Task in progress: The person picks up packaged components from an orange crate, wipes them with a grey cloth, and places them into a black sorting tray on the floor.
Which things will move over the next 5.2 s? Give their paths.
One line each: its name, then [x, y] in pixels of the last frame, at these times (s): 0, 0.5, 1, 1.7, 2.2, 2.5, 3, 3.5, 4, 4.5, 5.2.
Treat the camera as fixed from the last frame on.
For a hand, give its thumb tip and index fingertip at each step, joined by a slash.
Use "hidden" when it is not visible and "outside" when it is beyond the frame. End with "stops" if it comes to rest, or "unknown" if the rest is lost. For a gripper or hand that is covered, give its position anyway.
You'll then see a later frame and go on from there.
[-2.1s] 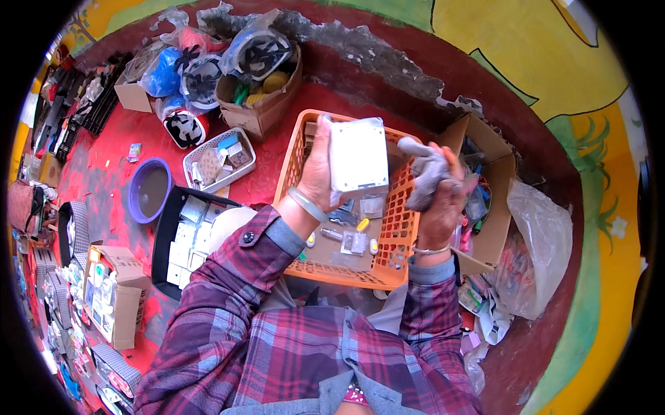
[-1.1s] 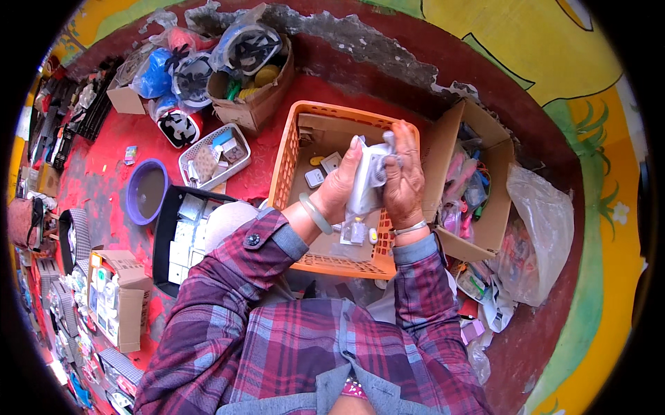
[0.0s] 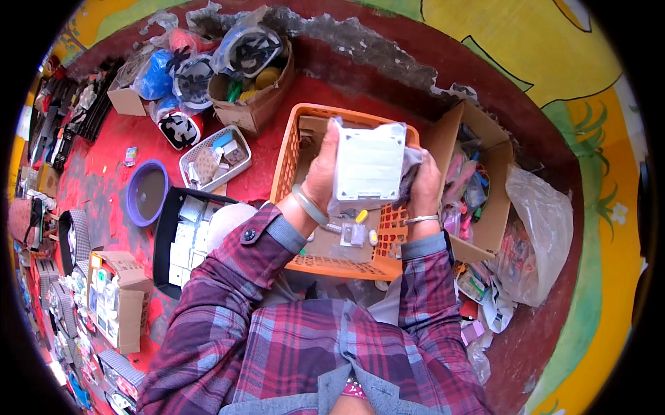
white switch in red-striped wrapper: [370, 163] [369, 163] [377, 161] [375, 173] [383, 171] [374, 157] [367, 141] [372, 168] [384, 168] [383, 149] [369, 152]
grey cloth: [412, 166] [395, 167] [407, 172] [399, 157] [412, 174] [376, 183] [445, 163] [370, 179] [443, 166] [351, 179] [410, 158]
left hand: [330, 122]/[387, 135] [331, 123]/[384, 132] [362, 139]/[373, 136] [360, 141]/[373, 146] [369, 142]/[373, 140] [343, 132]/[385, 145] [348, 148]/[370, 107] [370, 186]/[390, 168] [362, 175]/[396, 139] [342, 132]/[372, 138] [336, 123]/[373, 123]
right hand: [427, 152]/[412, 143] [398, 157]/[402, 130] [405, 159]/[413, 140] [415, 152]/[411, 133] [424, 151]/[424, 148] [380, 180]/[380, 166] [485, 171]/[473, 142] [371, 173]/[379, 138] [478, 154]/[461, 143] [341, 182]/[352, 147] [420, 151]/[417, 139]

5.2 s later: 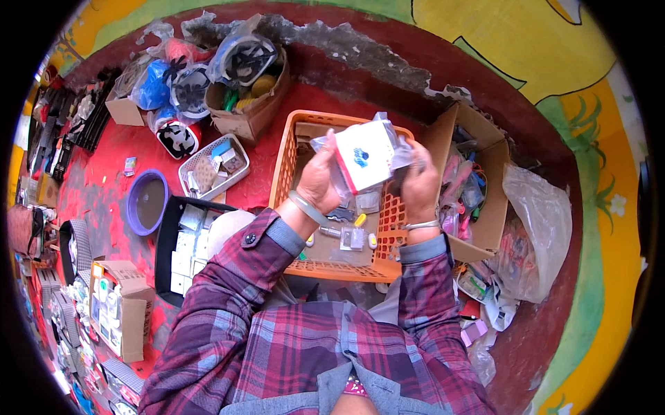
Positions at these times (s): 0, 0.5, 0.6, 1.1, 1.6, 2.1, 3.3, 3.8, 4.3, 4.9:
white switch in red-striped wrapper: [364, 156] [361, 148] [363, 148] [372, 163] [394, 166] [397, 170] [367, 151] [358, 164] [361, 150] [226, 177]
grey cloth: [404, 161] [441, 164] [454, 164] [395, 156] [370, 173] [363, 165] [381, 174] [406, 158] [409, 179] [404, 230]
left hand: [330, 129]/[366, 127] [343, 152]/[360, 122] [352, 159]/[364, 123] [376, 190]/[389, 159] [379, 200]/[388, 180] [376, 203]/[387, 183] [334, 151]/[355, 149] [346, 152]/[364, 148] [337, 138]/[355, 133] [243, 157]/[242, 142]
right hand: [413, 153]/[411, 141] [481, 164]/[456, 137] [494, 169]/[466, 136] [379, 177]/[393, 148] [377, 183]/[375, 167] [369, 194]/[362, 175] [342, 182]/[339, 161] [373, 170]/[370, 149] [446, 160]/[436, 155] [430, 207]/[411, 204]

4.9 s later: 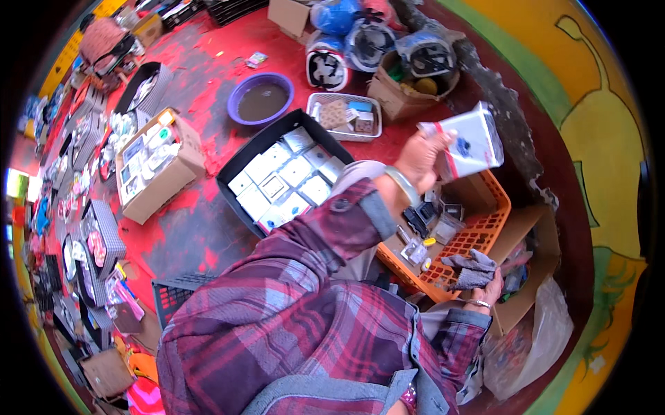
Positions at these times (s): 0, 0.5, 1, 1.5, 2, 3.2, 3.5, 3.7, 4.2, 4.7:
white switch in red-striped wrapper: [467, 144] [249, 184] [318, 162] [313, 164] [311, 155] stops
grey cloth: [471, 270] [461, 272] [457, 276] [452, 224] [348, 123] [266, 112] [264, 117] [268, 117] [268, 126] [268, 122]
left hand: [448, 135]/[450, 125] [244, 177]/[244, 175] [307, 159]/[306, 162] [319, 180]/[317, 173] [334, 120]/[348, 111] [279, 131]/[277, 131] [280, 137]/[279, 138] [280, 133]/[279, 133] [276, 137]/[273, 131] [264, 114]/[264, 116]
right hand: [499, 264]/[488, 254] [490, 263]/[480, 257] [482, 267]/[473, 262] [486, 218]/[476, 212] [387, 96]/[375, 96] [337, 141]/[329, 133] [334, 141]/[326, 134] [330, 139]/[323, 136] [321, 137]/[315, 136] [327, 140]/[320, 135]

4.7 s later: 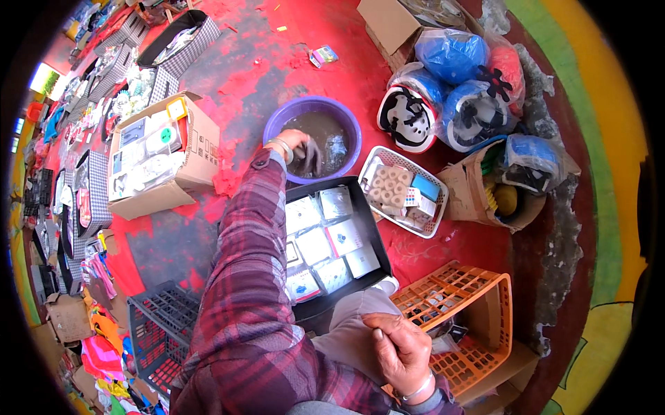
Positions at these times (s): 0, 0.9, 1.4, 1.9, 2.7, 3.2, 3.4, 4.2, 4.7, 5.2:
grey cloth: [309, 154] [317, 122] [315, 117] [309, 124] [304, 116] [315, 118] [317, 116] [312, 108] [319, 106] [310, 115]
left hand: [307, 141]/[306, 142] [302, 110]/[310, 109] [301, 101]/[305, 102] [280, 105]/[295, 106] [290, 111]/[297, 106] [299, 98]/[308, 102] [311, 97]/[309, 99] [301, 85]/[307, 99] [304, 89]/[311, 96] [300, 101]/[302, 99]
right hand: [376, 332]/[371, 322] [398, 341]/[394, 334] [400, 338]/[392, 332] [399, 337]/[393, 330] [398, 337]/[392, 331] [400, 338]/[394, 331] stops

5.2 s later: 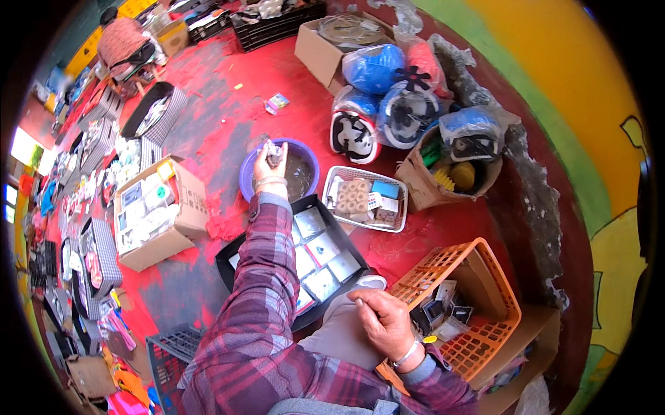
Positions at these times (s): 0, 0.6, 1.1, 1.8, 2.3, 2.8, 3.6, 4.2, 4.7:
grey cloth: [273, 154] [272, 156] [272, 151] [252, 140] [364, 198] [466, 400] [479, 401] [521, 401] [510, 411]
left hand: [263, 144]/[264, 143] [260, 132]/[264, 145] [267, 134]/[266, 140] [252, 142]/[258, 139] [355, 137]/[358, 123] [487, 405]/[503, 398] outside [434, 352]/[434, 341] [432, 324]/[426, 310]
right hand: [361, 304]/[355, 297] [360, 303]/[354, 297] [359, 304]/[355, 296] [422, 338]/[422, 331] [452, 401]/[450, 395] [459, 398]/[467, 386] [489, 386]/[486, 378] [528, 389]/[536, 380] [512, 398]/[530, 385]

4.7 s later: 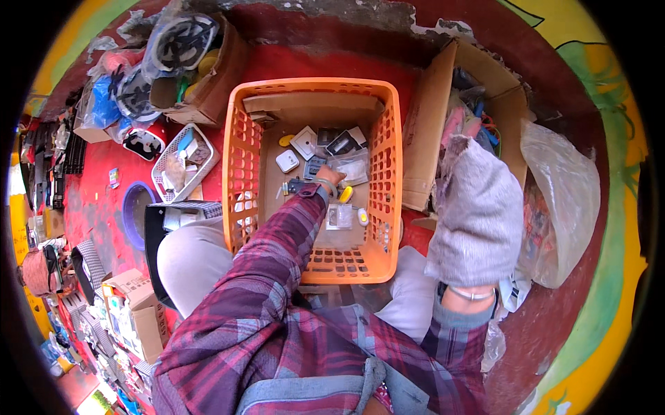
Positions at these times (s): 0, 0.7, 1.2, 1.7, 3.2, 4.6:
grey cloth: [476, 213] [458, 215] [374, 220] [344, 173] [365, 151] [406, 145]
white wall plate in clear zip bag: [352, 168] [347, 152] [329, 139] [311, 137] [309, 191] [286, 179]
left hand: [344, 176]/[329, 170] [339, 158]/[343, 157] [308, 152]/[307, 133] [302, 151]/[300, 123] [317, 184]/[341, 144] [250, 212]/[291, 122]
right hand: [459, 188]/[464, 148] [441, 206]/[454, 166] [304, 165]/[304, 145] [315, 159]/[315, 127] [328, 130]/[329, 99] [406, 110]/[393, 110]

